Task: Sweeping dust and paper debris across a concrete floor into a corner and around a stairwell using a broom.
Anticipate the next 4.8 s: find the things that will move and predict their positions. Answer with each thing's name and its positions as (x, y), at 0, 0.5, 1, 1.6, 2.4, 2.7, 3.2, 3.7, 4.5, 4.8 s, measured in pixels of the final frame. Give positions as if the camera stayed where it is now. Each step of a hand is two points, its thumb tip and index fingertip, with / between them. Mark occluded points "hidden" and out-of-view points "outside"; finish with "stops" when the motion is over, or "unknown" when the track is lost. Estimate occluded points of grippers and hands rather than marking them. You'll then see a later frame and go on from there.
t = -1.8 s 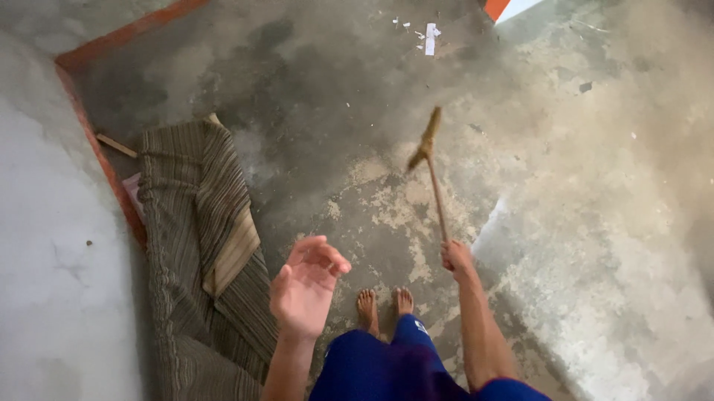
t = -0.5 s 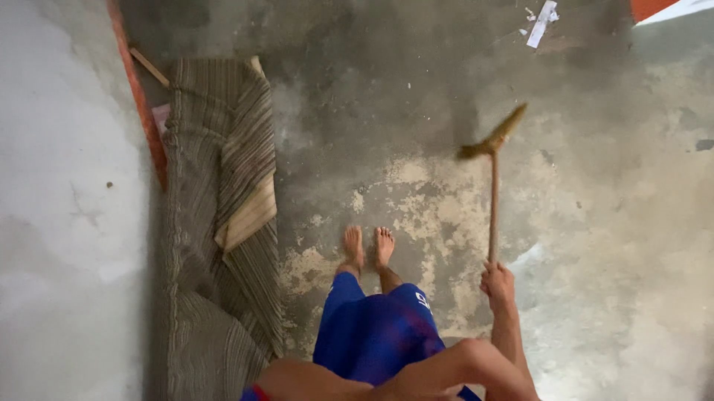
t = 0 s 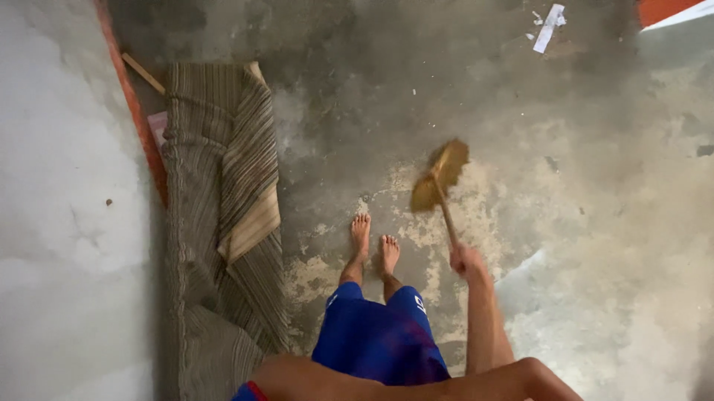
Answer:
grass broom with wooden handle: (440, 192) (449, 150) (377, 116) (314, 166) (346, 182) (411, 81) (320, 151) (494, 93) (423, 127) (458, 56)
right hand: (459, 243)/(452, 248) (450, 204)/(448, 203) (406, 235)/(411, 239) (382, 217)/(375, 220) (420, 199)/(422, 201) (453, 145)/(454, 151) (412, 207)/(405, 205) (502, 156)/(507, 156) (474, 169)/(470, 173) (446, 156)/(451, 159)

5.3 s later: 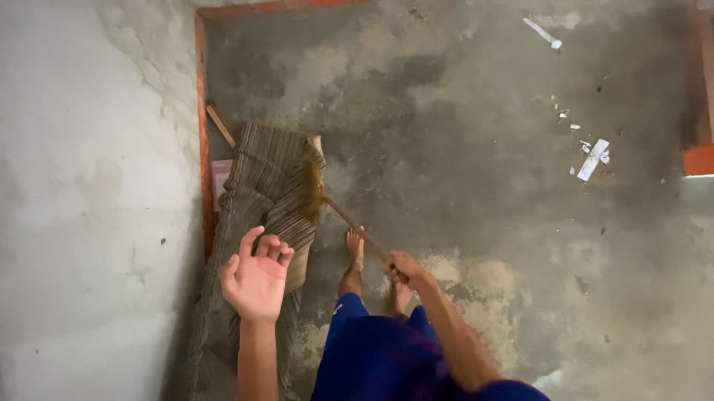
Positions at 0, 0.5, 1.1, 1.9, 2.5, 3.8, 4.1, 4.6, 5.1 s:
grass broom with wooden handle: (337, 208) (409, 131) (405, 150) (278, 118) (409, 62) (179, 22) (210, 30) (171, 44) (258, 8)
left hand: (234, 253)/(260, 228) (193, 168)/(223, 151) (183, 124)/(212, 111) (139, 101)/(162, 85) (169, 31)/(192, 23) outside outside outside outside
right hand: (389, 257)/(385, 256) (416, 220)/(421, 219) (437, 202)/(432, 204) (334, 161)/(333, 162) (433, 145)/(440, 146) (233, 69)/(241, 77) (237, 75)/(236, 81) (220, 92)/(223, 100) (265, 77)/(270, 90)

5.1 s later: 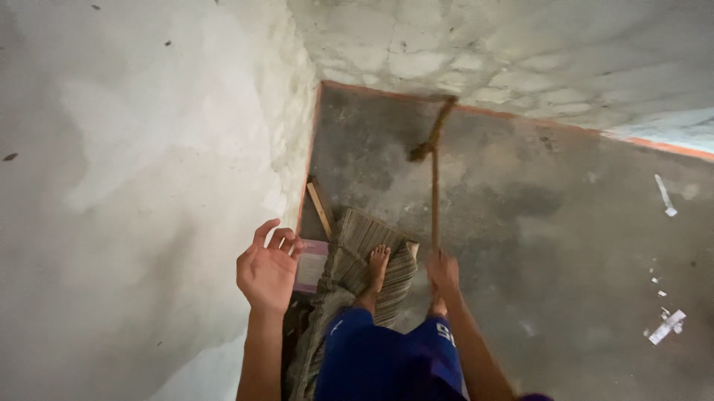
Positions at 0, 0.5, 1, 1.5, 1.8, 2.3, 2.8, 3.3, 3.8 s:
grass broom with wooden handle: (435, 170) (394, 201) (515, 211) (364, 160) (346, 139) (396, 157) (422, 138) (511, 205) (411, 233)
left hand: (253, 246)/(276, 222) (283, 241)/(307, 218) (330, 242)/(350, 215) (330, 251)/(348, 219) (294, 242)/(309, 218) (302, 181)/(324, 164) (320, 175)/(343, 163) (388, 180)/(410, 173) (531, 217)/(547, 212)
right hand: (431, 252)/(428, 259) (435, 272)/(429, 274) (500, 302)/(499, 303) (398, 214)/(400, 224) (381, 171)/(382, 183) (400, 238)/(400, 238) (434, 188)/(432, 191) (468, 280)/(467, 274) (446, 267)/(439, 271)

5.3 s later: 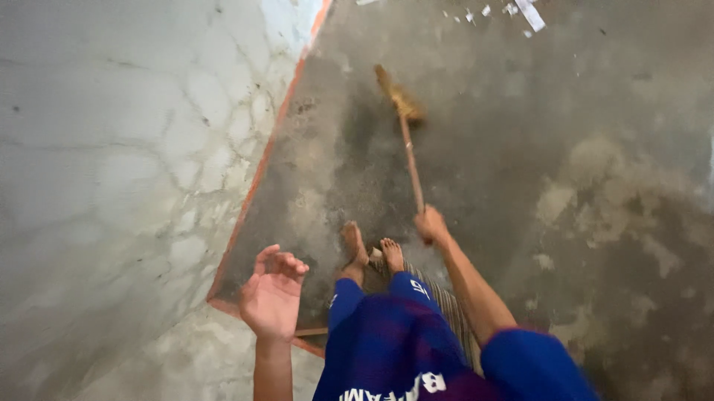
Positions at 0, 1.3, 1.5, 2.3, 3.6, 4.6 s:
grass broom with wooden handle: (405, 134) (338, 89) (322, 144) (422, 37) (511, 91) outside
left hand: (252, 275)/(273, 248) (186, 182)/(211, 161) (207, 155)/(231, 137) (301, 75)/(320, 65) outside outside
right hand: (419, 219)/(420, 216) (361, 166)/(368, 152) (385, 207)/(381, 206) (454, 132)/(456, 117) (504, 172)/(511, 180) (417, 83)/(418, 95)

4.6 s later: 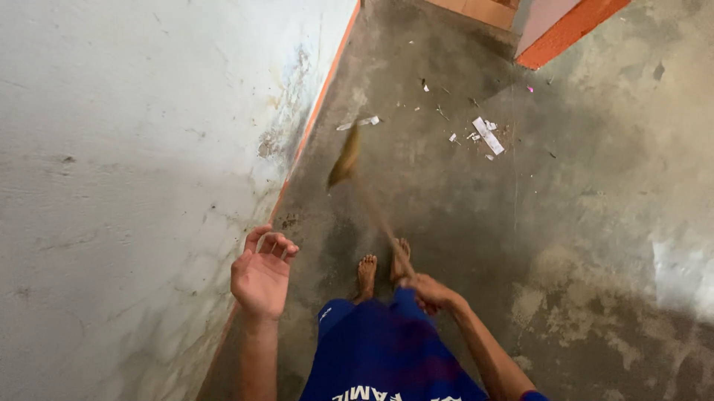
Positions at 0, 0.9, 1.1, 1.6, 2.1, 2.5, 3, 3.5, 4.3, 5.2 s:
grass broom with wooden handle: (363, 192) (390, 119) (394, 111) (342, 207) (400, 50) (395, 149) (427, 106) (496, 146) (487, 117) (530, 240)
left hand: (245, 254)/(265, 229) (275, 224)/(285, 201) (292, 201)/(301, 180) (308, 185)/(314, 165) (303, 189)/(308, 171) (345, 136)/(353, 122) (364, 125)/(370, 115) (436, 66)/(451, 63) (464, 20)/(476, 33) (474, 9)/(487, 22)
right hand: (404, 278)/(405, 282) (425, 157)/(429, 162) (419, 198)/(422, 199) (388, 206)/(389, 214) (421, 110)/(423, 113) (460, 209)/(453, 210) (445, 153)/(447, 159) (497, 247)/(502, 237) (456, 159)/(455, 159) (480, 263)/(474, 267)

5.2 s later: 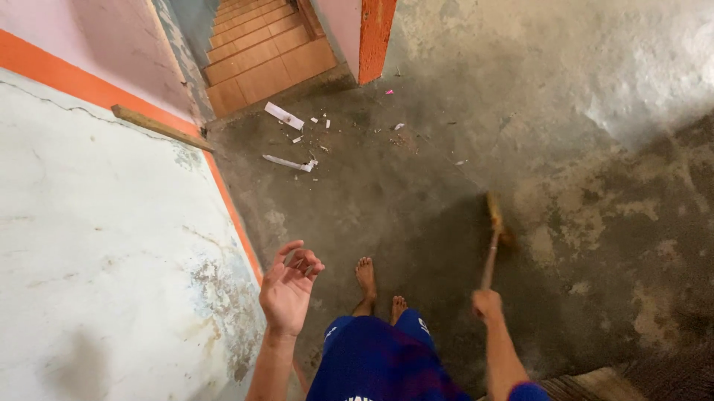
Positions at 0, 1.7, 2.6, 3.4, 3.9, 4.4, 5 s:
grass broom with wooden handle: (494, 239) (452, 163) (408, 131) (490, 221) outside (662, 141) (594, 127)
left hand: (279, 265)/(299, 244) (312, 236)/(323, 212) (354, 238)/(365, 212) (441, 262)/(450, 235) (588, 237)/(600, 218) (565, 253)/(573, 229) (496, 274)/(502, 246)
right hand: (475, 294)/(474, 299) (440, 226)/(441, 227) (474, 210)/(460, 207) (518, 295)/(517, 296) outside unknown

